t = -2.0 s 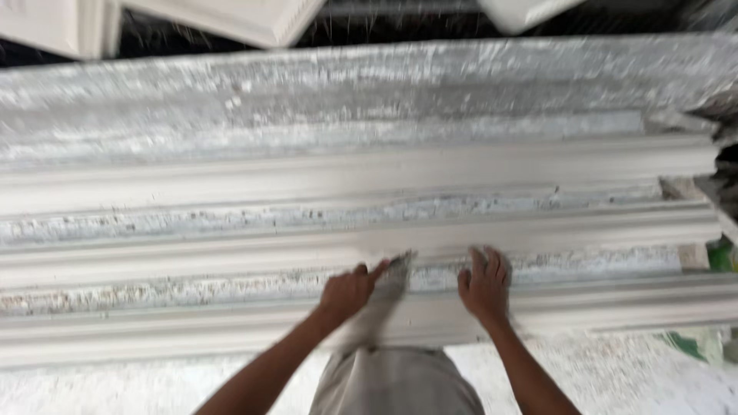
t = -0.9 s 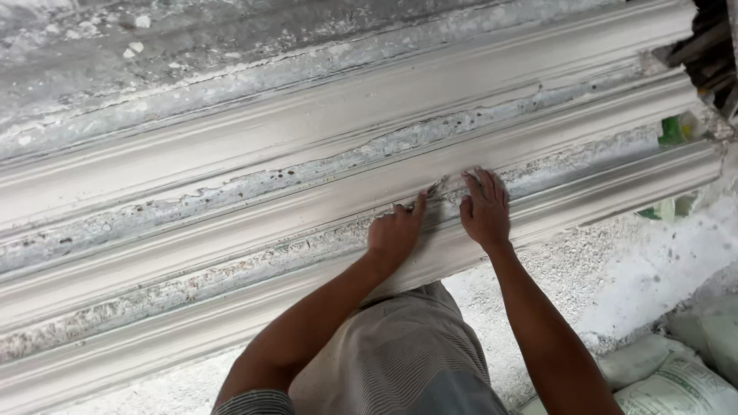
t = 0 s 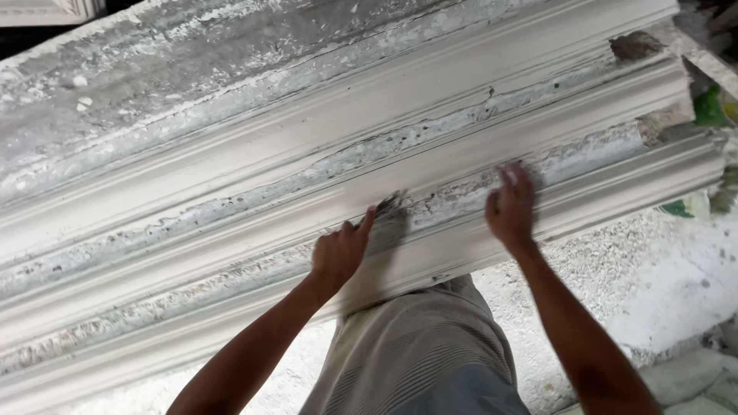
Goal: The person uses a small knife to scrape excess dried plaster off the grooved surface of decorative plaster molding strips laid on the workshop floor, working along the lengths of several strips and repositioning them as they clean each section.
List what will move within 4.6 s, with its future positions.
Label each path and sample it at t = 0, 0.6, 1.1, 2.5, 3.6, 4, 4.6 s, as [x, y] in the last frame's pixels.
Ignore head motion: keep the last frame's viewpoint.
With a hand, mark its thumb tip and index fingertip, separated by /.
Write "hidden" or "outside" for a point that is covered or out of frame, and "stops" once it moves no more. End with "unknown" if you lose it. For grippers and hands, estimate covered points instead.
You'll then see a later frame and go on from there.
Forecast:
small scraper knife with purple patterned handle: [379, 211] [416, 206] [447, 192] [538, 162] [618, 130] [647, 126] [704, 107]
left hand: [360, 237]/[370, 207] [407, 227]/[413, 199] [433, 216]/[436, 189] [534, 191]/[534, 156] [598, 163]/[601, 129] [631, 156]/[635, 122] [691, 135]/[684, 104]
right hand: [495, 186]/[498, 165] [579, 156]/[591, 130] [587, 153]/[600, 126] [651, 130]/[665, 101] [688, 117]/[720, 89] [712, 111]/outside [724, 106]/outside

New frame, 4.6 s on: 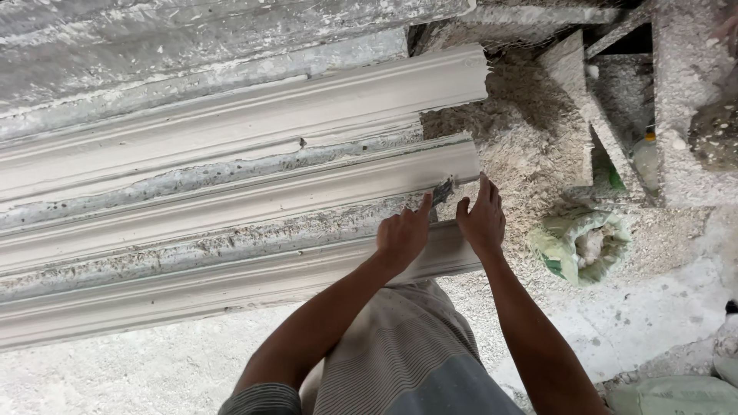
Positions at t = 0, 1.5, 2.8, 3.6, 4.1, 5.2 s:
small scraper knife with purple patterned handle: [435, 198] [385, 214] outside outside outside outside
left hand: [420, 221]/[422, 192] [379, 233]/[382, 217] outside outside outside outside
right hand: [465, 198]/[485, 172] [475, 197]/[489, 173] outside outside outside outside

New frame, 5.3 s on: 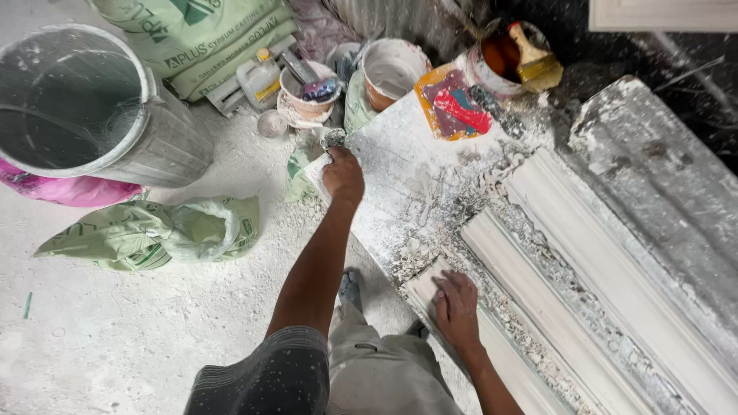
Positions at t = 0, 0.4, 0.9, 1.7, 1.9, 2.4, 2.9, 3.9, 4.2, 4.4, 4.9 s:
small scraper knife with purple patterned handle: [336, 148] [353, 155] [418, 228] [529, 364] [508, 333] [503, 324] [511, 338] [496, 309] [487, 308] [488, 323] [491, 305]
left hand: [348, 162]/[336, 148] [361, 178]/[358, 149] [418, 249]/[427, 245] [501, 353]/[505, 340] [486, 327]/[484, 322] [484, 323]/[484, 315] [479, 318]/[479, 311] [486, 316]/[485, 307] [482, 324]/[477, 309] [469, 325]/[472, 313] [476, 285]/[497, 302]
right hand: [441, 294]/[435, 279] [443, 290]/[446, 278] [478, 294]/[489, 280] [535, 387]/[529, 360] [517, 351]/[511, 328] [512, 341]/[506, 319] [507, 344]/[503, 323] [493, 344]/[501, 316] [508, 396]/[527, 371] outside/[547, 395] [541, 414]/outside

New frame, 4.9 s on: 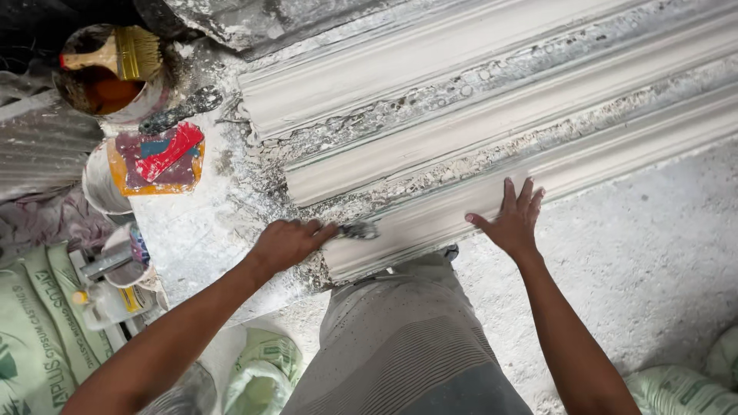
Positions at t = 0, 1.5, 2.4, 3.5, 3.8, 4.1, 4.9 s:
small scraper knife with purple patterned handle: [343, 231] [469, 179] [527, 160] [643, 118] [647, 120] [647, 116] outside
left hand: [318, 238]/[341, 223] [448, 186]/[462, 176] [501, 171]/[519, 155] [613, 126]/[635, 111] [622, 126]/[643, 110] [624, 123]/[646, 106] outside
right hand: [463, 218]/[510, 177] [512, 208]/[546, 175] [620, 162]/[631, 126] [721, 118]/[722, 92] [725, 116]/[725, 91] outside outside

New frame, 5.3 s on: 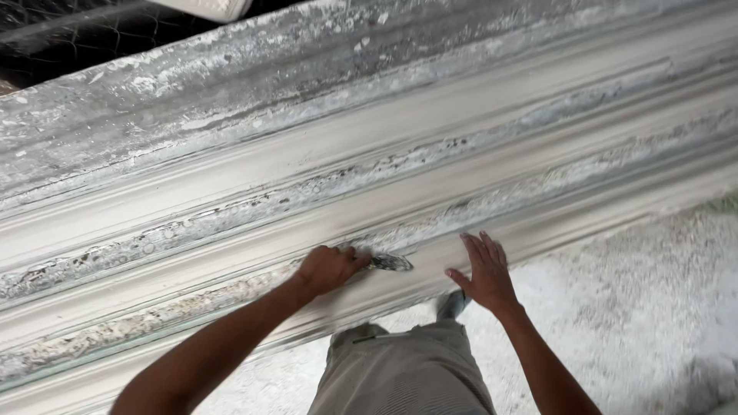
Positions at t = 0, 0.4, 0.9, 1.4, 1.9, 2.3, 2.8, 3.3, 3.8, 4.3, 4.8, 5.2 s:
small scraper knife with purple patterned handle: [377, 261] [455, 230] [501, 217] [511, 214] [518, 212] [617, 179] [604, 188] [650, 177] [678, 168] [730, 149] outside outside
left hand: [349, 266]/[369, 253] [436, 237]/[450, 226] [486, 225]/[492, 213] [494, 222]/[502, 212] [497, 219]/[504, 214] [600, 185]/[604, 177] [582, 199]/[595, 186] [626, 184]/[640, 174] [656, 171]/[668, 162] [713, 150]/[723, 140] outside outside/[732, 136]
right hand: [448, 271]/[464, 235] [520, 244]/[524, 211] [522, 243]/[534, 204] [549, 234]/[567, 195] [587, 223]/[611, 183] [649, 202]/[657, 169] [682, 193]/[683, 161] [731, 176]/outside outside outside outside outside

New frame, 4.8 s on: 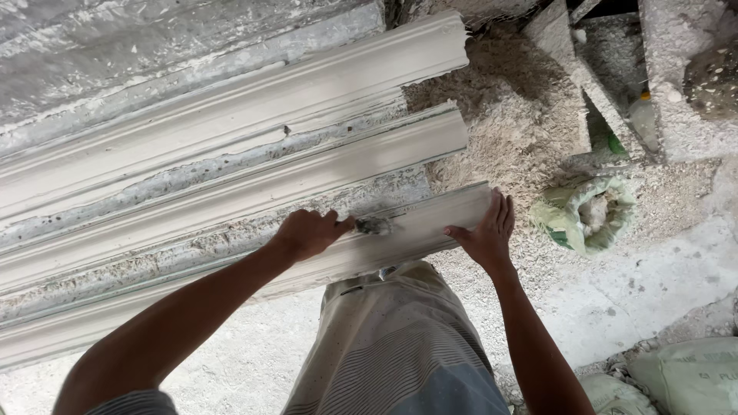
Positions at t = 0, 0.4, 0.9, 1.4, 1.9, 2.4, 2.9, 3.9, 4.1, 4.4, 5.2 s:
small scraper knife with purple patterned handle: [360, 225] [369, 218] [429, 206] [463, 193] [378, 194] [223, 383] outside outside outside outside outside
left hand: [341, 228]/[364, 212] [362, 224]/[361, 210] [399, 211]/[417, 196] [438, 202]/[447, 190] [376, 206]/[371, 195] [239, 385]/[234, 373] outside outside outside outside outside
right hand: [441, 230]/[498, 185] [441, 231]/[496, 184] [439, 230]/[499, 184] [439, 229]/[511, 186] [438, 211]/[467, 181] [250, 293]/[249, 289] [129, 409]/[133, 404] outside outside outside outside

